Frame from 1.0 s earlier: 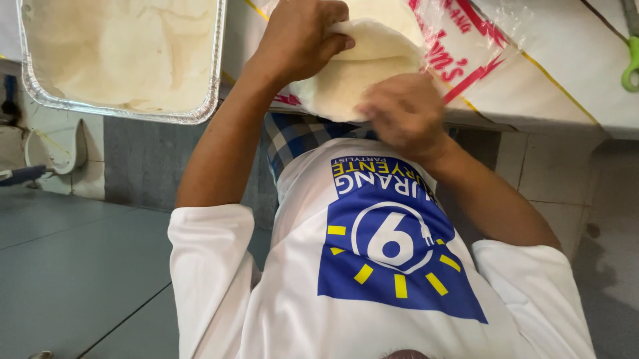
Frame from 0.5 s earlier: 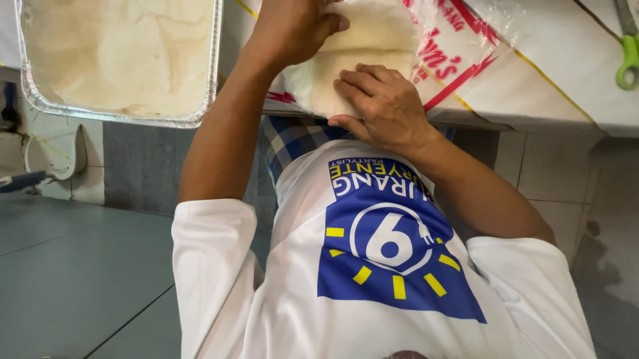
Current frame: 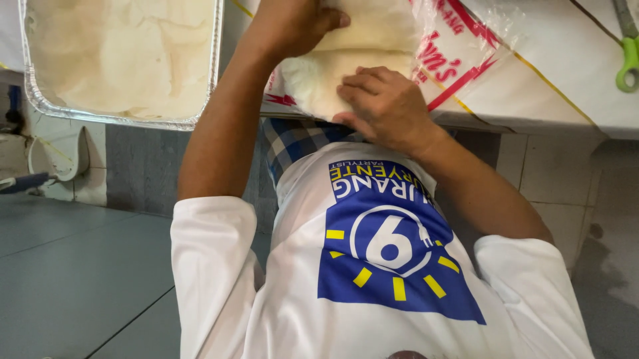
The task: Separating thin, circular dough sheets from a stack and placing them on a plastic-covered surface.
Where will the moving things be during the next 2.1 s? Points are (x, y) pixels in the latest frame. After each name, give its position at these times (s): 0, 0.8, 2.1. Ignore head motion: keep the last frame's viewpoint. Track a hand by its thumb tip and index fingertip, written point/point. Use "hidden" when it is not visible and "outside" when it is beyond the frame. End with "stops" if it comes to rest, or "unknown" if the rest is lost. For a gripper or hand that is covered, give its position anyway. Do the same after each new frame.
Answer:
thin round dough sheet: (369, 26) (322, 32) (320, 15)
left hand: (344, 18)/(326, 5) (335, 99)/(327, 85) (338, 100)/(325, 71)
right hand: (333, 118)/(341, 89) (361, 61)/(357, 58) (336, 27)/(346, 22)

